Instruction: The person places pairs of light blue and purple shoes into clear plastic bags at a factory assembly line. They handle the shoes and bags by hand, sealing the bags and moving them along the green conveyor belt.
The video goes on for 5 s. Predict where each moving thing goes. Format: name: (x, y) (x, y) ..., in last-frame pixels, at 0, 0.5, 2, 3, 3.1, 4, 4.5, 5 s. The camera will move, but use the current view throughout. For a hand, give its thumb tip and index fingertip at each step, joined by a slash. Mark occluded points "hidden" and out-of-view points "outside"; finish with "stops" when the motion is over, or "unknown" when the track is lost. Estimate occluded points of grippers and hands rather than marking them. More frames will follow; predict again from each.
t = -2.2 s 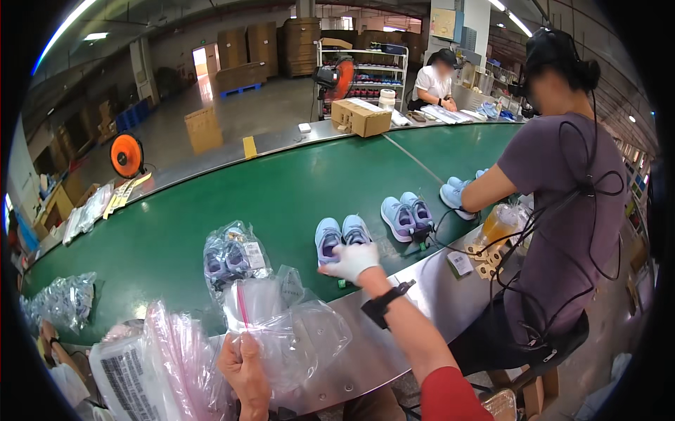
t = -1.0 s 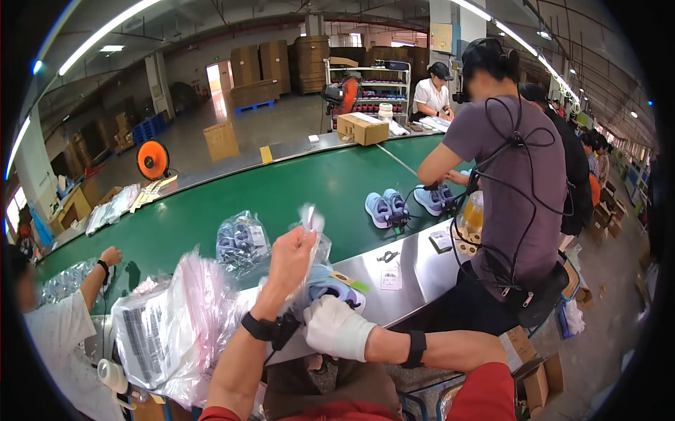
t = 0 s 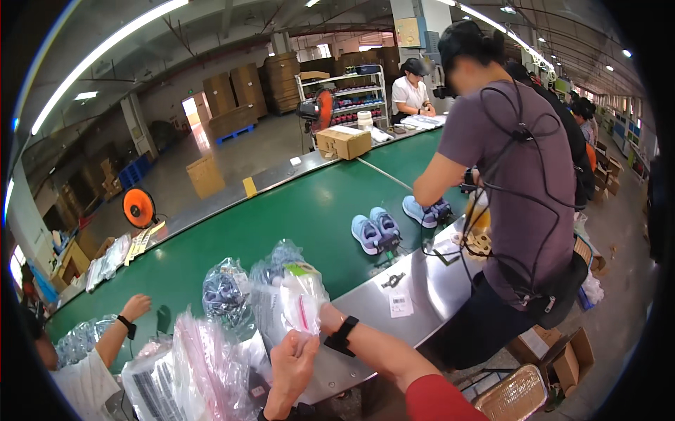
pair of light blue and purple shoes: (287, 276) (249, 274) stops
pair of light blue and purple shoes: (374, 230) (374, 230) (374, 230) (348, 315) (334, 337) (315, 329) (298, 264) (265, 262)
bundle of clear plastic bags: (290, 310) (263, 318) (266, 308) (273, 310) (278, 315) (317, 331) (298, 298) (278, 322)
clear plastic bag: (285, 274) (242, 280) stops
clear plastic bag: hidden hidden (293, 306) (291, 352) (289, 364) (319, 326) (301, 258) (277, 243)
left hand: (314, 339)/(312, 345) (253, 329)/(260, 327) (251, 325)/(259, 338) (266, 311)/(274, 323) (284, 315)/(290, 328) (338, 342)/(340, 346) (326, 329)/(319, 339) (267, 330)/(276, 339)
right hand: (285, 285)/(277, 284) (291, 323)/(291, 324) (328, 271)/(325, 268) (400, 318)/(386, 306) (360, 357)/(366, 338) (317, 356)/(313, 350) (291, 304)/(288, 293) (302, 311)/(302, 309)

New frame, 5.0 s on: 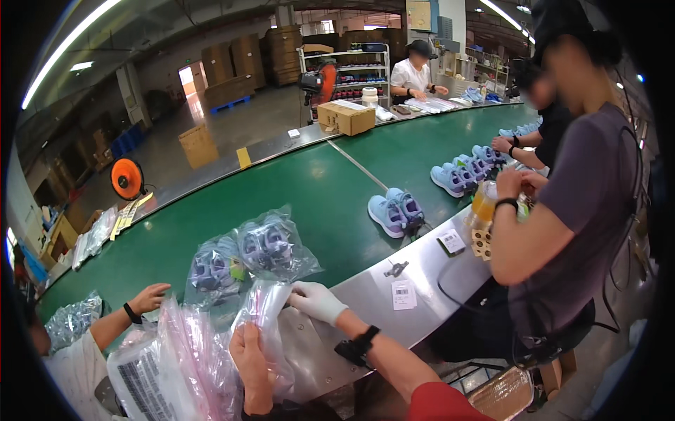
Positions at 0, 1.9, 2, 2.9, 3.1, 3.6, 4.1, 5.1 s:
pair of light blue and purple shoes: (394, 212) (379, 216) (378, 216) (297, 344) (339, 340) (310, 334) (292, 251) (271, 244)
bundle of clear plastic bags: (262, 314) (278, 310) (277, 312) (293, 317) (296, 279) (325, 344) (298, 292) (281, 334)
clear plastic bag: hidden (308, 301) (306, 301) (289, 340) (296, 330) (308, 325) (290, 247) (275, 244)
left hand: (249, 324)/(258, 335) (274, 332)/(276, 340) (274, 332)/(276, 339) (344, 327)/(341, 330) (319, 278)/(314, 287) (367, 372)/(362, 370) (327, 330)/(327, 334) (240, 334)/(253, 342)
right hand: (287, 302)/(288, 299) (372, 242)/(382, 229) (375, 244)/(386, 231) (334, 365)/(343, 351) (344, 379)/(346, 371) (321, 349)/(319, 348) (292, 301)/(288, 286) (377, 313)/(379, 301)

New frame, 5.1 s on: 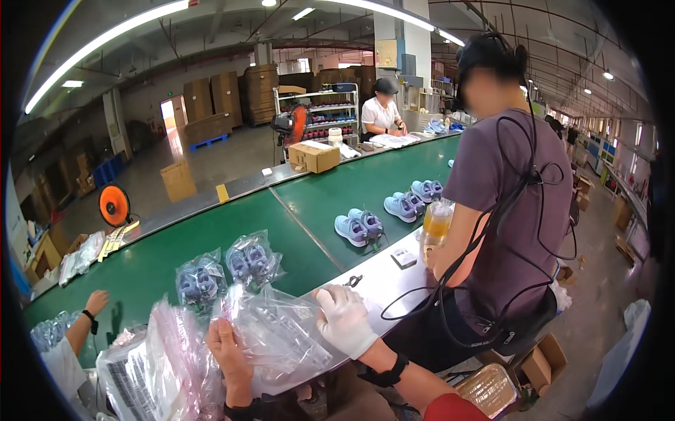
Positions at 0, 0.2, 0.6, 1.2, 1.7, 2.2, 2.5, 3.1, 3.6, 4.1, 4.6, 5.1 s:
pair of light blue and purple shoes: (358, 226) (358, 226) (358, 226) (358, 226) (347, 228) (317, 234) (292, 321) (277, 342) (275, 316) (262, 237) (254, 262) (254, 262)
bundle of clear plastic bags: (248, 321) (266, 320) (269, 330) (240, 321) (249, 319) (240, 306) (230, 303) (283, 332) (273, 311) (278, 293) (264, 318) (247, 323)
clear plastic bag: (280, 328) (293, 348) (283, 304) (269, 313) (283, 309) (272, 309) (264, 323) (272, 339) (272, 315) (264, 242) (257, 260) (257, 260)
left hand: (217, 322)/(226, 330) (278, 340)/(283, 351) (316, 370)/(309, 384) (221, 319)/(230, 328) (233, 323)/(238, 324) (231, 307)/(239, 313) (241, 308)/(247, 319) (328, 354)/(325, 357) (304, 332)/(306, 330) (305, 317)/(303, 328) (259, 321)/(264, 326) (225, 325)/(229, 326)
right hand: (322, 306)/(323, 296) (283, 346)/(275, 333) (264, 305)/(259, 293) (285, 261)/(278, 261) (349, 251)/(357, 244) (373, 242)/(344, 238) (319, 348)/(325, 330) (300, 359)/(296, 348) (293, 352)/(292, 339) (257, 263)/(262, 254) (281, 354)/(277, 350) (294, 327)/(293, 311)

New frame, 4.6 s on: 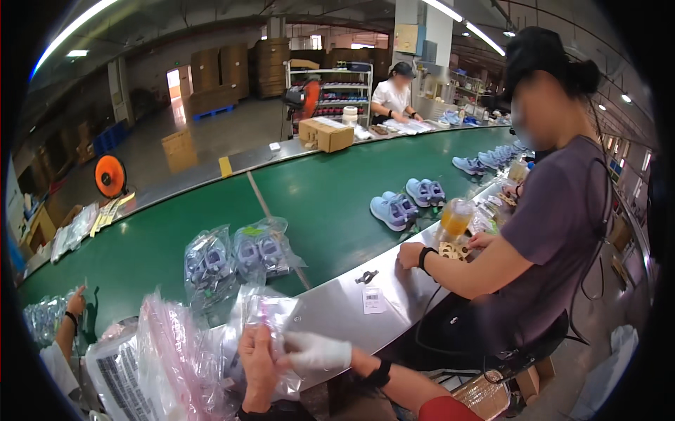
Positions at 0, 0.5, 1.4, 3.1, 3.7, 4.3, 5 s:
bundle of clear plastic bags: (264, 321) (246, 332) (246, 332) (275, 333) (273, 332) (276, 324) (285, 313)
clear plastic bag: hidden (280, 354) (281, 325) (297, 319) (298, 319) (303, 312) (310, 313)
left hand: (258, 325)/(264, 331) (221, 331)/(225, 331) (260, 349)/(261, 361) (275, 337)/(266, 328) (278, 343)/(267, 332) (286, 341)/(272, 328) (278, 330)/(267, 319)
right hand: (281, 362)/(276, 355) (300, 339)/(300, 322) (275, 340)/(273, 330) (302, 285)/(298, 293) (304, 282)/(302, 290) (307, 278)/(304, 286) (315, 271)/(312, 275)

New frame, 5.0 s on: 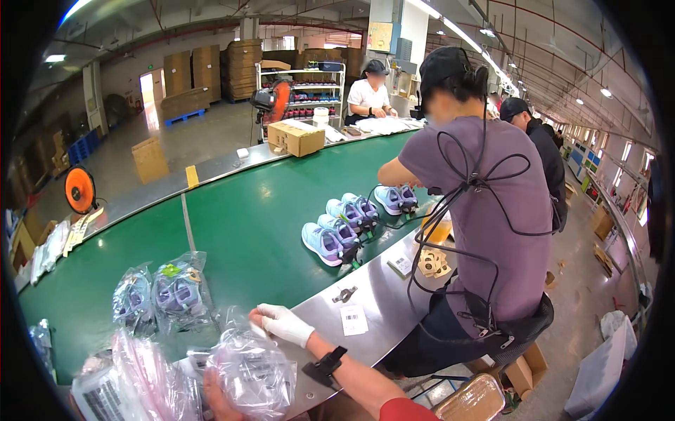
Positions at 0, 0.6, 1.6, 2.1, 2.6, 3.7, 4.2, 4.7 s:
pair of light blue and purple shoes: (329, 240) (322, 240) (306, 349) (286, 362) (269, 335) (204, 285) stops
bundle of clear plastic bags: (227, 363) (213, 335) (239, 297) (269, 329) (268, 332) (211, 357) (302, 378) (226, 325)
clear plastic bag: (253, 366) (253, 345) (249, 329) (262, 349) (261, 330) (205, 286) stops
clear plastic bag: hidden hidden hidden hidden hidden (258, 369) (289, 344) (268, 329)
left hand: (219, 384)/(207, 369) (205, 348)/(207, 349) (273, 282)/(269, 293) (301, 359)/(301, 355) (322, 346)/(317, 347) (196, 350)/(204, 356) (361, 406)/(356, 404) (225, 340)/(232, 352)
right hand: (257, 315)/(255, 317) (328, 264)/(335, 250) (315, 386)/(320, 374) (304, 372)/(303, 356) (275, 369)/(267, 362) (305, 317)/(307, 309) (256, 332)/(249, 330) (269, 370)/(265, 362)

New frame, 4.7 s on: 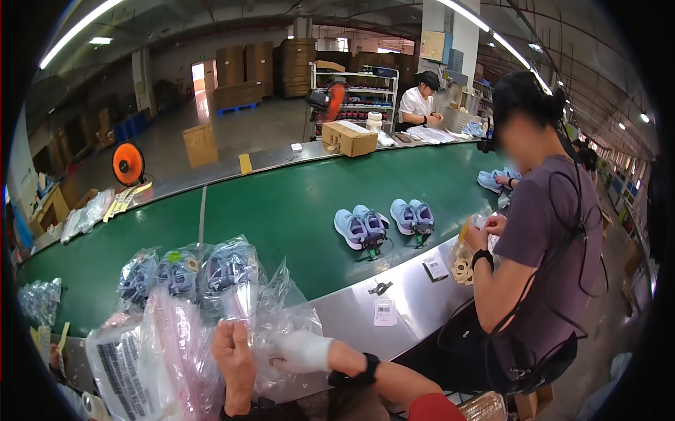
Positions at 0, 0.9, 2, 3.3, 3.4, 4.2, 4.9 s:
pair of light blue and purple shoes: (360, 226) (352, 214) (295, 335) (258, 249) stops
pair of light blue and purple shoes: (411, 216) (411, 216) (411, 216) (411, 216) (411, 216) (411, 216) (386, 220)
bundle of clear plastic bags: (245, 310) (265, 298) (316, 330) (263, 316) (259, 316) (295, 328) (274, 297)
clear plastic bag: (283, 321) (298, 310) (289, 332) (261, 250) stops
clear plastic bag: hidden hidden hidden (312, 333) (310, 335) (314, 321) (319, 318)
left hand: (240, 324)/(244, 337) (256, 309)/(261, 320) (358, 360)/(356, 357) (240, 325)/(252, 333) (241, 327)/(253, 337) (317, 364)/(315, 366) (266, 318)/(270, 322)
right hand: (276, 360)/(275, 352) (372, 220)/(363, 224) (318, 356)/(316, 345) (356, 308)/(360, 299) (357, 306)/(362, 297) (289, 295)/(281, 293) (378, 240)/(390, 234)

